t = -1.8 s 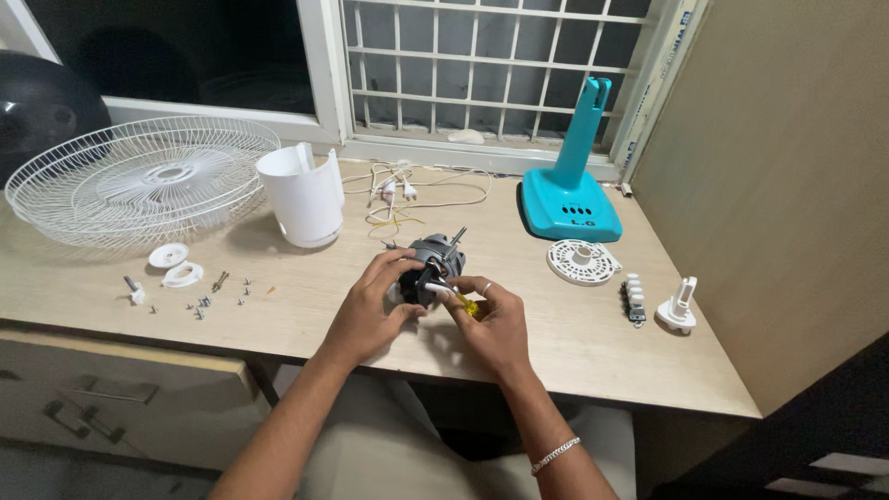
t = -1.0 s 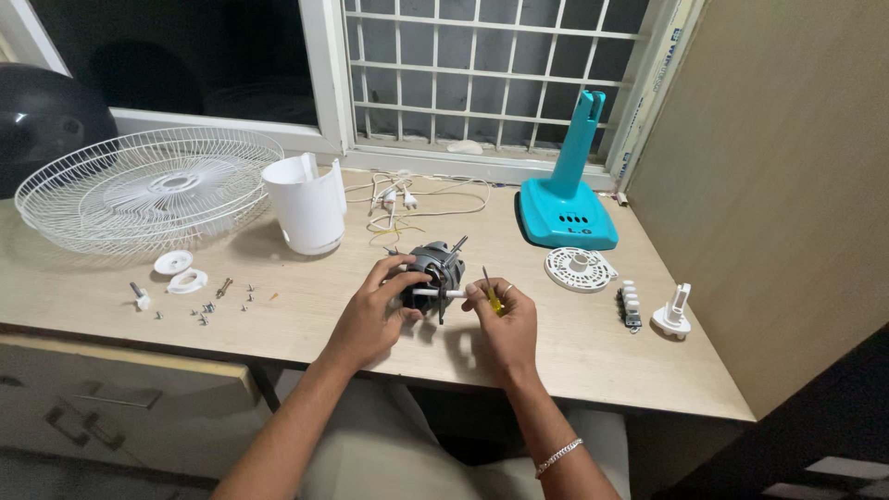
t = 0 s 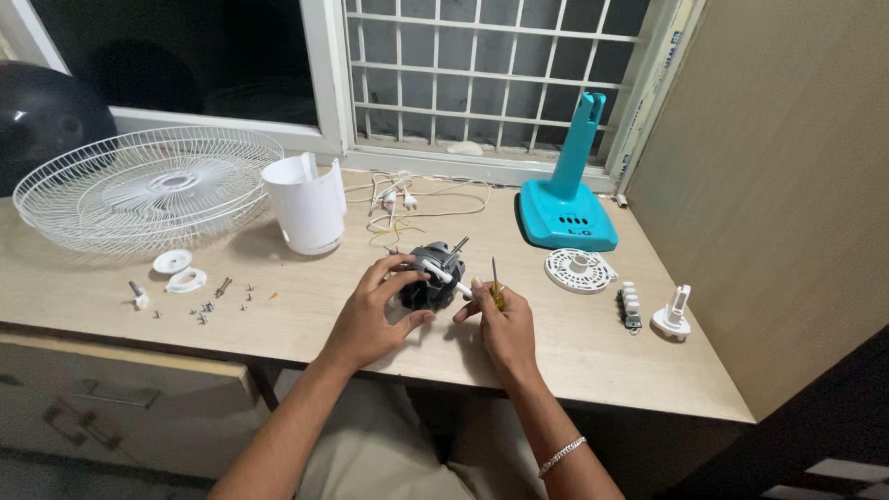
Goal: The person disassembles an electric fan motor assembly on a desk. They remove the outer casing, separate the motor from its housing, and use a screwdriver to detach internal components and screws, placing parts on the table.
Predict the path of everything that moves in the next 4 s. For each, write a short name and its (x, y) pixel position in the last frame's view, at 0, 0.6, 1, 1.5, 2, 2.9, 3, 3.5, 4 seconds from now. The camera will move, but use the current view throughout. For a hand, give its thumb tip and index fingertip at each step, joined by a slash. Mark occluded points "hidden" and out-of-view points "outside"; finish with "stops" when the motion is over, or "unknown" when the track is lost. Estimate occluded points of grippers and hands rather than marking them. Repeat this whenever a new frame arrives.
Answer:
yellow-handled screwdriver: (497, 292) (493, 291) (498, 290) (486, 292) (484, 296) (483, 294) (482, 294) (480, 296) (476, 299)
black gearbox cover with white shaft: (453, 282) (450, 283) (454, 286) (437, 296) (428, 301) (435, 276) (433, 275) (438, 272) (434, 281)
left hand: (434, 320)/(424, 280) (433, 320)/(425, 277) (434, 323)/(425, 280) (443, 336)/(428, 272) (439, 338)/(432, 285) (420, 304)/(409, 268) (413, 299)/(411, 273) (415, 299)/(414, 284) (429, 315)/(413, 283)
right hand: (478, 281)/(466, 301) (472, 284)/(463, 303) (478, 281)/(470, 300) (469, 287)/(461, 310) (464, 287)/(455, 310) (464, 289)/(454, 303) (462, 290)/(452, 300) (458, 292)/(447, 297) (453, 296)/(444, 300)

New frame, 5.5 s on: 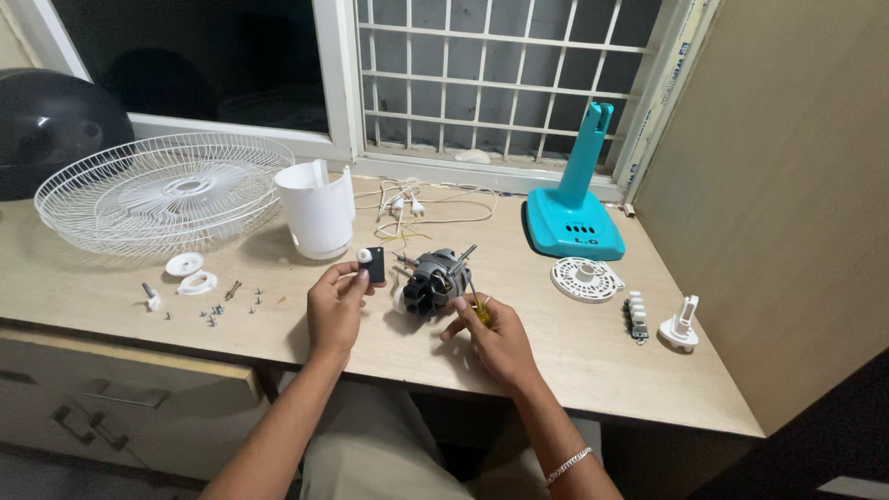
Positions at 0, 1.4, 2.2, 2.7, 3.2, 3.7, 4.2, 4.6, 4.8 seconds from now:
black gearbox cover with white shaft: (371, 265) (351, 261) (346, 267) (338, 270) (343, 272) (349, 267) (321, 266) (286, 244) (263, 227)
left hand: (364, 275)/(367, 269) (356, 280)/(338, 251) (366, 274)/(342, 254) (366, 267)/(339, 260) (375, 276)/(325, 244) (374, 270)/(327, 243) (354, 273)/(331, 252) (289, 250)/(284, 222) (257, 234)/(278, 220)

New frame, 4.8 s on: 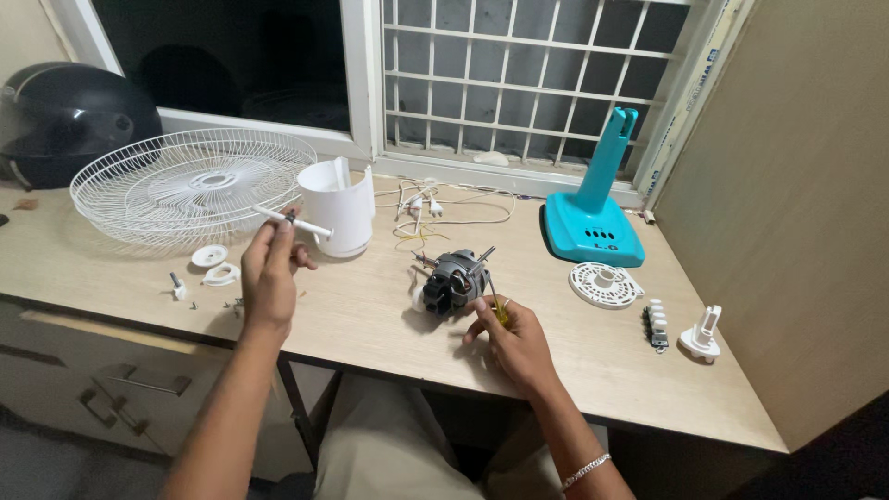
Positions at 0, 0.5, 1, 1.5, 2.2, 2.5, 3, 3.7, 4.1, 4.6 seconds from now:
yellow-handled screwdriver: (499, 310) (504, 314) (507, 312) (532, 325) (523, 344) (539, 337) (534, 330) (544, 328) (541, 328) (533, 331)
black gearbox cover with white shaft: (289, 222) (450, 280) (469, 293) (480, 324) (480, 331) (492, 326) (484, 321) (495, 315) (492, 318) (485, 322)
left hand: (284, 228)/(303, 215) (443, 290)/(450, 266) (479, 321)/(461, 257) (467, 322)/(470, 298) (445, 323)/(458, 326) (479, 326)/(473, 316) (460, 312)/(461, 311) (476, 313)/(466, 302) (460, 310)/(459, 314) (444, 312)/(454, 321)
right hand: (480, 302)/(466, 312) (470, 313)/(470, 299) (483, 306)/(479, 308) (514, 316)/(520, 353) (498, 330)/(497, 339) (514, 318)/(519, 352) (508, 315)/(505, 346) (521, 312)/(516, 341) (516, 311)/(517, 344) (509, 319)/(506, 336)

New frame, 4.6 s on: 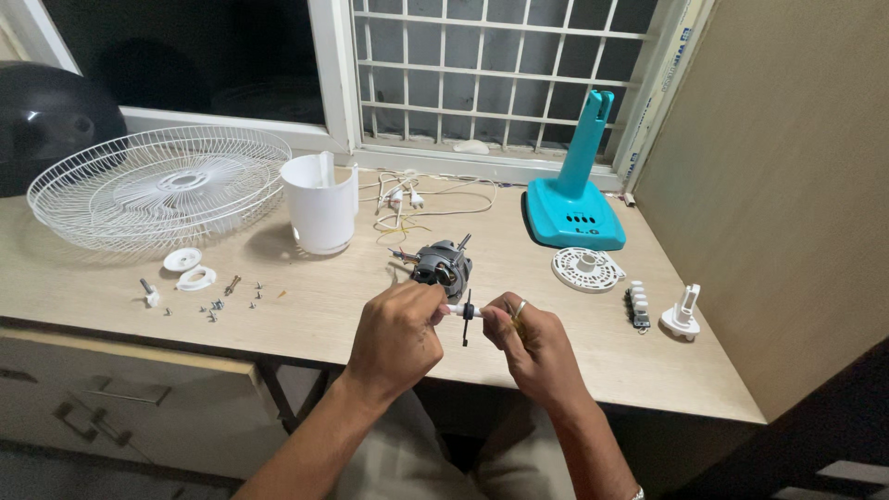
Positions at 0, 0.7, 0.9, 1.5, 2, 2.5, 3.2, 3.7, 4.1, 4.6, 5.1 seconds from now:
yellow-handled screwdriver: (515, 321) (522, 322) (523, 321) (519, 306) (500, 331) (526, 310) (524, 312) (517, 322) (522, 329) (528, 310) (523, 313)
black gearbox cover with white shaft: (467, 314) (469, 313) (468, 314) (470, 327) (453, 335) (478, 326) (474, 328) (467, 337) (469, 328) (476, 314) (467, 321)
left hand: (425, 306)/(435, 314) (448, 302)/(441, 312) (444, 302)/(440, 313) (496, 350)/(468, 314) (453, 301)/(445, 332) (502, 378)/(483, 302) (462, 334)/(470, 312) (443, 329)/(450, 342) (445, 337)/(461, 348) (478, 319)/(472, 271) (480, 331)/(467, 319)
right hand: (490, 310)/(488, 327) (493, 305)/(489, 328) (493, 307)/(488, 327) (494, 298)/(504, 336) (483, 310)/(482, 359) (502, 304)/(512, 340) (497, 306)/(510, 341) (491, 310)/(499, 353) (497, 306)/(505, 353) (505, 293)/(510, 333) (496, 297)/(506, 339)

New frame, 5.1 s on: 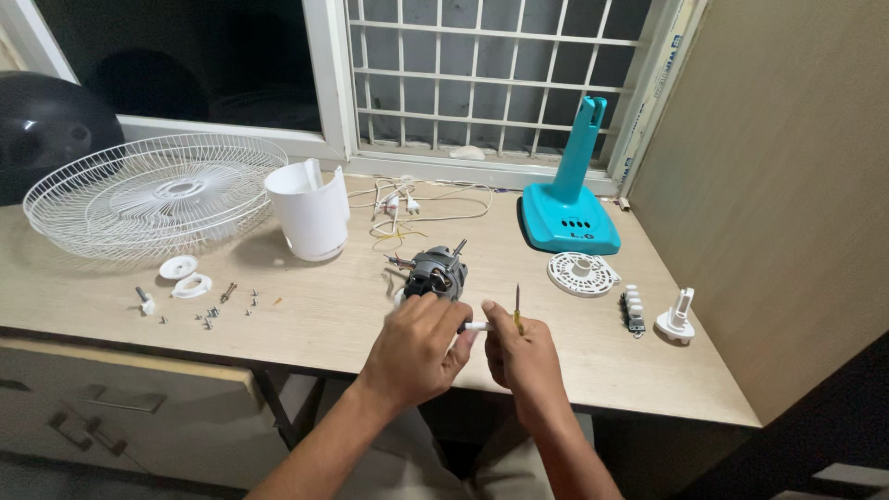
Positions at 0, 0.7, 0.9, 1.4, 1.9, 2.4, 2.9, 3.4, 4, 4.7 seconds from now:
yellow-handled screwdriver: (518, 318) (515, 327) (524, 321) (553, 324) (564, 325) (530, 317) (523, 316) (522, 312) (519, 327) (510, 338)
black gearbox cover with white shaft: (463, 326) (474, 339) (478, 330) (474, 326) (488, 324) (471, 321) (469, 331) (477, 327) (467, 341) (463, 335)
left hand: (476, 337)/(462, 325) (475, 335)/(471, 333) (480, 333)/(471, 330) (478, 331)/(472, 324) (472, 341)/(469, 320) (451, 334)/(459, 312) (446, 332)/(451, 338) (459, 332)/(461, 331) (459, 317)/(447, 355) (458, 308)/(456, 351)
right hand: (491, 302)/(501, 344) (487, 306)/(500, 343) (485, 305)/(494, 341) (494, 312)/(500, 302) (520, 300)/(515, 289) (497, 305)/(494, 316) (490, 311)/(491, 317) (498, 300)/(506, 322) (491, 303)/(499, 359) (480, 309)/(505, 345)

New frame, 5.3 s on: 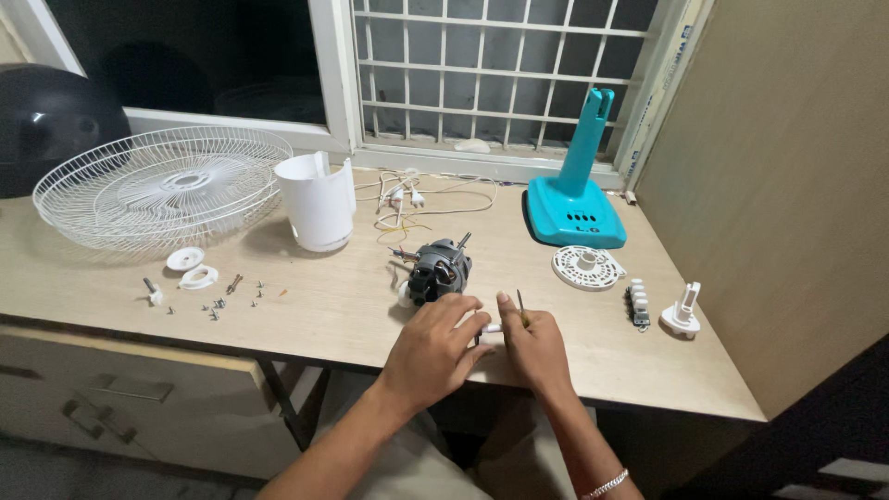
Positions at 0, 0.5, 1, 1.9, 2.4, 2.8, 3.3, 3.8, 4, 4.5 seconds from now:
yellow-handled screwdriver: (524, 314) (506, 307) (497, 305) (496, 292) (487, 284) (491, 279) (497, 272) stops
black gearbox cover with white shaft: (481, 331) (470, 328) (463, 326) (466, 314) (464, 306) (465, 304) stops
left hand: (490, 350)/(486, 320) (477, 334)/(470, 328) (465, 323)/(460, 327) (467, 304)/(458, 315) (466, 295)/(461, 301) (475, 285)/(466, 294) (478, 275)/(472, 282) (479, 280)/(470, 289) (478, 282)/(471, 290) (479, 290)/(472, 295)
right hand: (502, 297)/(515, 347) (485, 296)/(494, 341) (473, 294)/(473, 323) (469, 285)/(472, 317) (464, 281)/(486, 314) (468, 273)/(488, 306) (476, 267)/(494, 300) stops

